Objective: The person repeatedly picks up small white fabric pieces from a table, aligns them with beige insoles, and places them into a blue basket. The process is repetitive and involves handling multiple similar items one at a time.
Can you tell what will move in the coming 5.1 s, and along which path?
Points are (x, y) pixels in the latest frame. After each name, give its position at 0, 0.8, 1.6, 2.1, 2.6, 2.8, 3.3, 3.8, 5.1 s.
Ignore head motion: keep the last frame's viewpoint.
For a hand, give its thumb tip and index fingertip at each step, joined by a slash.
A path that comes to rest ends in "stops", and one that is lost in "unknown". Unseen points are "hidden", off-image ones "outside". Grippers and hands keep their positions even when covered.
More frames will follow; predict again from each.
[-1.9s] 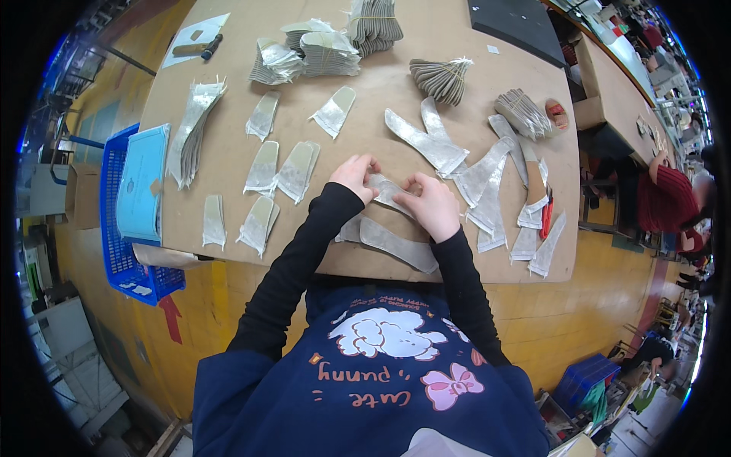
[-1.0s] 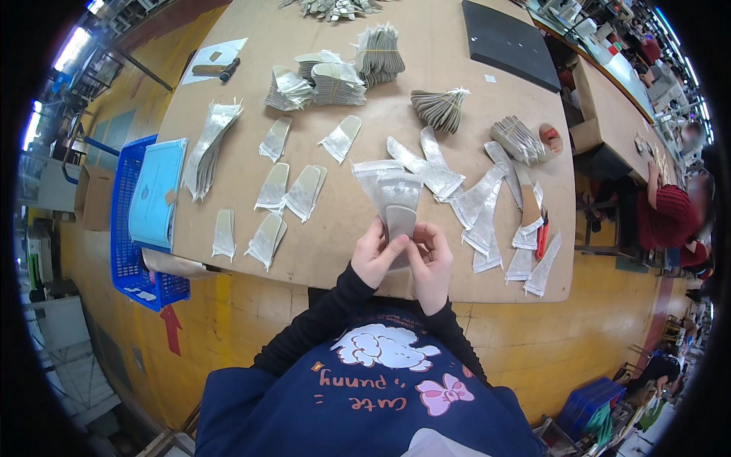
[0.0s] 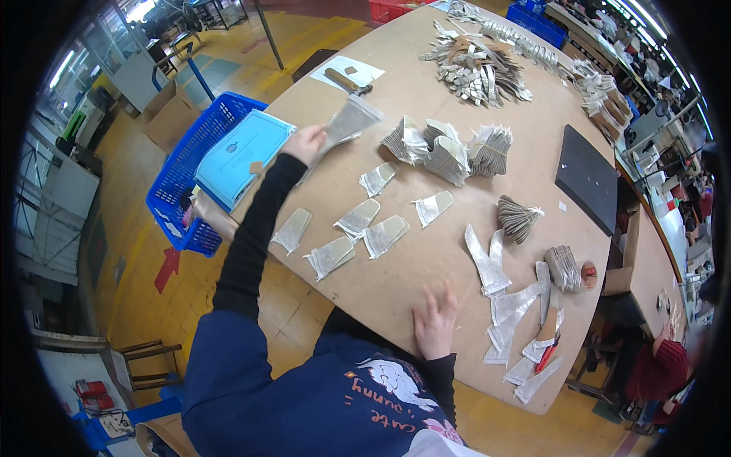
stack of joined silver strips: (323, 146) (317, 145) (321, 140) (328, 142) (326, 144) (326, 145) (335, 138) (334, 143) (343, 155)
left hand: (322, 136)/(324, 127) (327, 144)/(319, 124) (322, 150)/(312, 127) (326, 159)/(324, 111) (307, 171)/(312, 120) (316, 168)/(315, 116) (345, 155)/(345, 108) (344, 154)/(342, 104) (406, 341)/(410, 341)
right hand: (416, 308)/(426, 287) (415, 306)/(419, 291) (414, 305)/(419, 291) (414, 305)/(418, 291) (413, 306)/(418, 291) (414, 305)/(418, 291) (414, 305)/(418, 291) (414, 306)/(418, 291) (528, 318)/(532, 313)

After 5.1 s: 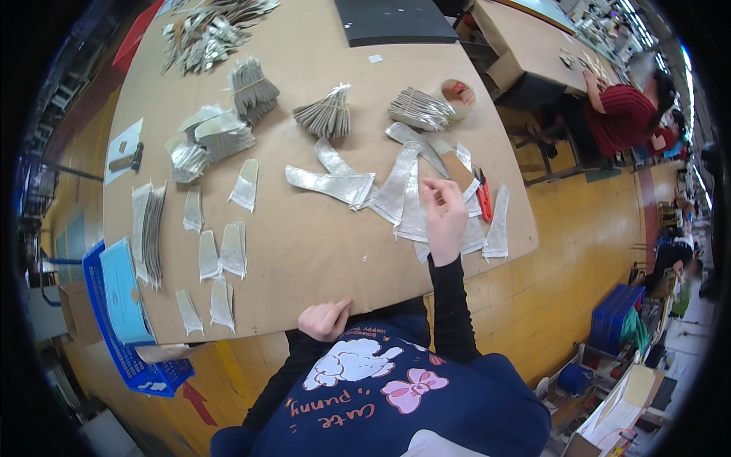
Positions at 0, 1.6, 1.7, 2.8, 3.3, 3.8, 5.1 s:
long silver fabric piece: (394, 187) (394, 187) (394, 187) (392, 169) (415, 199) (366, 207) (366, 232)
long silver fabric piece with brown back: (455, 167) (455, 167) (457, 191) (378, 173) (406, 194) (373, 217) (367, 226)
long silver fabric piece: (412, 211) (458, 196) (464, 194) (461, 182) stops
left hand: (345, 304)/(346, 301) (346, 308)/(347, 305) (347, 308)/(347, 304) (342, 301)/(343, 300) (343, 302)/(344, 299) (348, 302)/(348, 298) (181, 275)/(177, 268)
right hand: (424, 190)/(424, 181) (460, 219)/(466, 206) (464, 218)/(470, 206) (376, 189)/(377, 176) (424, 196)/(392, 188) (369, 219)/(364, 193) (374, 237)/(384, 211)

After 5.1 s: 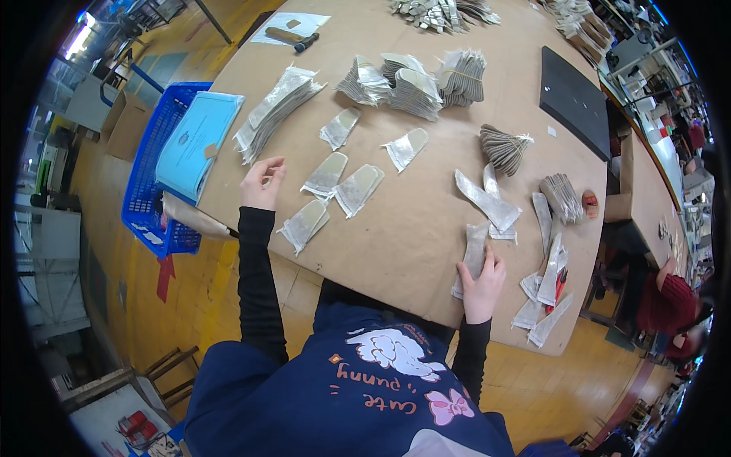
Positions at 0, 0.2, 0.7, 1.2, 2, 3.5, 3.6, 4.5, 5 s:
long silver fabric piece: (472, 257) (470, 256) (461, 267) (462, 275) (443, 297) (414, 284) (414, 283) (425, 285) (425, 285)
long silver fabric piece with brown back: (475, 254) (472, 252) (461, 259) (459, 262) (473, 267) (473, 267) (473, 267) (468, 258) (449, 252)
short silver-beige fabric piece: (263, 206) (263, 206) (263, 202) (346, 225) (412, 233) stops
short silver-beige fabric piece: hidden hidden hidden (340, 230) (391, 273) (386, 273) (386, 273) (378, 271) (378, 271)
left hand: (280, 169)/(279, 160) (252, 179)/(250, 172) (268, 210)/(239, 194) (330, 242)/(337, 214) (403, 236)/(410, 216) (389, 275)/(382, 261) (389, 275)/(381, 262) (399, 238)/(397, 230) (407, 231)/(404, 222)
right hand: (466, 264)/(488, 250) (466, 267)/(481, 253) (457, 276)/(457, 266) (462, 276)/(460, 265) (448, 293)/(450, 285) (413, 283)/(415, 276) (412, 283)/(414, 275) (463, 256)/(472, 244) (452, 253)/(453, 236)

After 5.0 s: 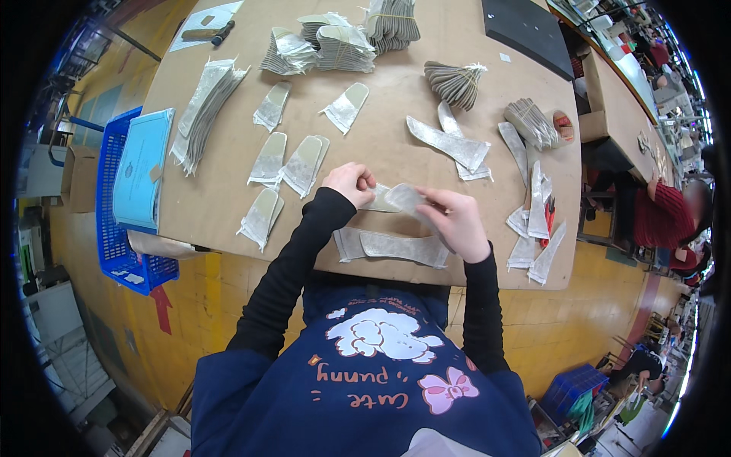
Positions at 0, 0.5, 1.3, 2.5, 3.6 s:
long silver fabric piece: (404, 248) (404, 248) (412, 244) (391, 233) hidden
long silver fabric piece with brown back: (419, 207) (405, 206) (472, 195) (392, 231) hidden
short silver-beige fabric piece: (379, 198) (369, 198) (460, 147) (362, 194) hidden
left hand: (371, 195)/(366, 185) (373, 196)/(369, 186) (394, 248)/(396, 228) (382, 227)/(384, 213) (206, 107)/(193, 92)
right hand: (424, 207)/(421, 188) (406, 200)/(401, 192) (476, 191)/(478, 177) (412, 231)/(410, 234) (424, 226)/(425, 221)

